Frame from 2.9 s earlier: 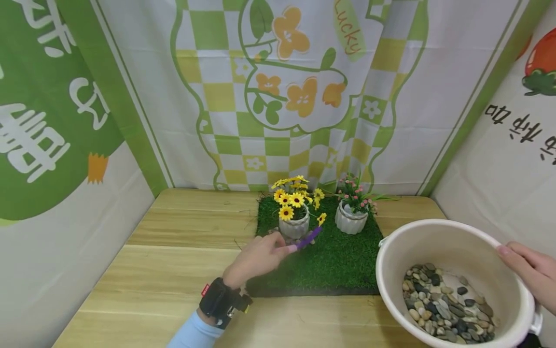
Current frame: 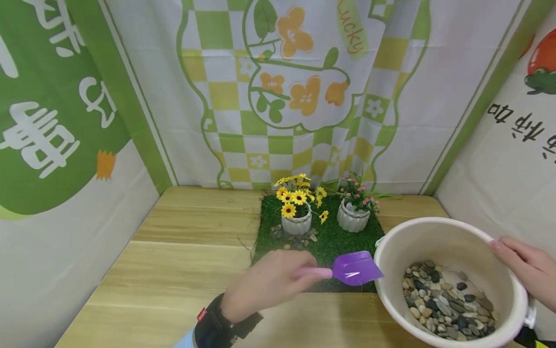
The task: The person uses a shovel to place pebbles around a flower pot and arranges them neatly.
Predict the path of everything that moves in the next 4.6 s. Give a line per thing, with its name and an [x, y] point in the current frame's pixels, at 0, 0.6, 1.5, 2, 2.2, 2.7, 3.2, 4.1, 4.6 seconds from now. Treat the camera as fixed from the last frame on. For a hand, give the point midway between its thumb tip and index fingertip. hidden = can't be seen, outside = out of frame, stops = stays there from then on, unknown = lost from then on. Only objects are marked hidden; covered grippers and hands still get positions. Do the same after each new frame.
purple toy shovel with pink handle: [347, 269] [371, 280] [388, 289] [392, 293] [396, 298] [400, 305] [405, 315] [415, 313] [417, 311]
left hand: [313, 274] [333, 283] [355, 288] [362, 291] [366, 296] [372, 303] [379, 300] [384, 304] [388, 303]
right hand: [479, 249] [480, 252] [476, 256] [474, 257] [472, 257] [469, 259] [466, 258] [470, 256] [470, 255]

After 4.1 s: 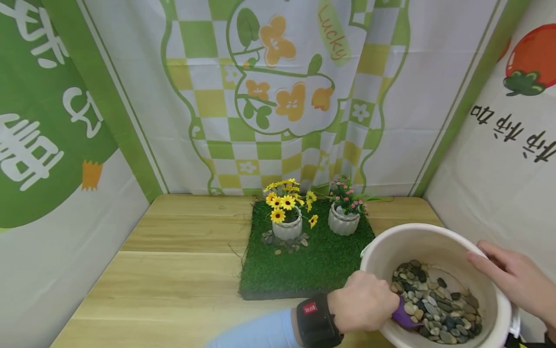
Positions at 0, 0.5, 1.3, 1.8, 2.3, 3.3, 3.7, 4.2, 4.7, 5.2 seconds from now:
purple toy shovel with pink handle: [402, 315] [405, 313] [416, 310] [414, 307] [405, 306] [410, 308] [424, 311] [431, 306] [441, 300] [436, 297]
scoopful of small pebbles: hidden hidden hidden hidden hidden hidden hidden [450, 308] [460, 301] [454, 297]
left hand: [372, 307] [377, 305] [386, 307] [384, 303] [377, 300] [381, 301] [390, 311] [396, 309] [411, 302] [406, 298]

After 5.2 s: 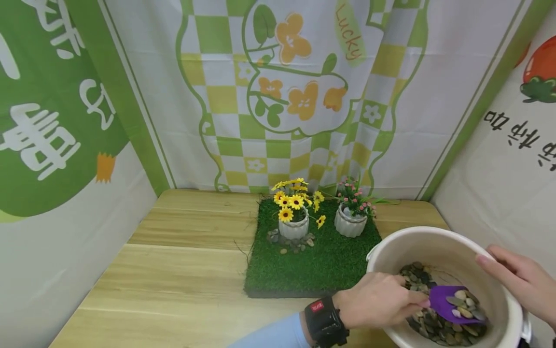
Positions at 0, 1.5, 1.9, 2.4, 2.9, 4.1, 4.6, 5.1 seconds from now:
purple toy shovel with pink handle: [446, 303] [402, 273] [391, 264] [377, 254] [358, 244] [337, 237] [329, 240] [321, 242]
scoopful of small pebbles: [464, 304] [422, 273] [410, 264] [395, 253] [374, 242] [348, 234] [338, 236] [330, 238]
left hand: [414, 303] [373, 274] [359, 268] [345, 259] [329, 251] [315, 244] [310, 246] [304, 246]

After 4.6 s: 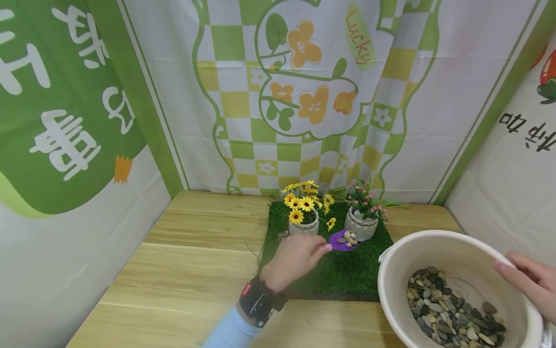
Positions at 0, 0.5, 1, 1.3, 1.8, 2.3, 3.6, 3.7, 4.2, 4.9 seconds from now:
purple toy shovel with pink handle: [339, 242] [331, 244] [324, 245] [323, 245] [324, 243] [325, 240] [324, 239] [325, 240] [337, 236] [347, 231]
scoopful of small pebbles: [348, 238] [341, 241] [335, 243] [335, 245] [337, 242] [339, 240] [344, 241] stops
left hand: [320, 248] [314, 247] [309, 248] [306, 248] [305, 245] [305, 241] [302, 240] [302, 241] [311, 241] [322, 240]

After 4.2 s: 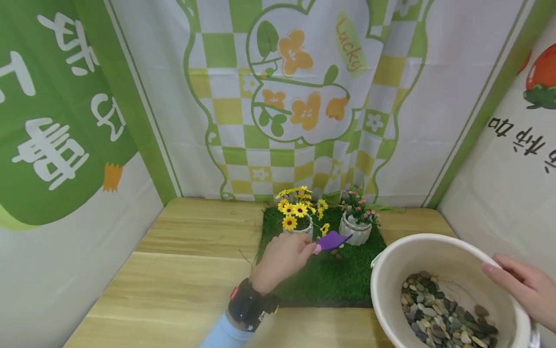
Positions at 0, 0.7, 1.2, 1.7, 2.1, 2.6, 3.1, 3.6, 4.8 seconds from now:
purple toy shovel with pink handle: [330, 242] [341, 237] [346, 244] [359, 260] [369, 268] [376, 286] [382, 294] [387, 306] [401, 325]
left hand: [305, 248] [315, 246] [312, 249] [322, 263] [334, 268] [346, 279] [356, 287] [364, 297] [377, 307]
right hand: [473, 267] [471, 269] [470, 268] [465, 265] [464, 263] [465, 266] [461, 265] [459, 265] [457, 263]

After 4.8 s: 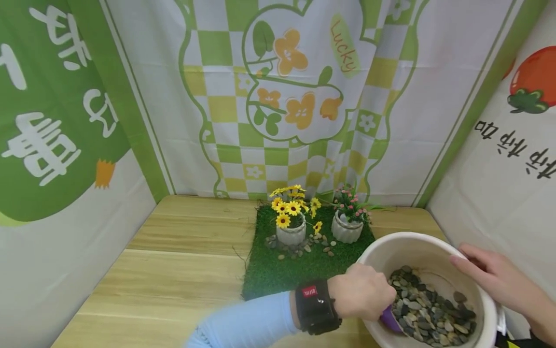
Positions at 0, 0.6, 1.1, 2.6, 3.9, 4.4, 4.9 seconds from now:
purple toy shovel with pink handle: [389, 319] [398, 324] [399, 323] [416, 322] [418, 315] [425, 314] [428, 310]
left hand: [367, 302] [377, 311] [376, 309] [389, 321] [390, 323] [398, 319] [401, 312]
right hand: [442, 259] [446, 261] [448, 262] [455, 262] [450, 260] stops

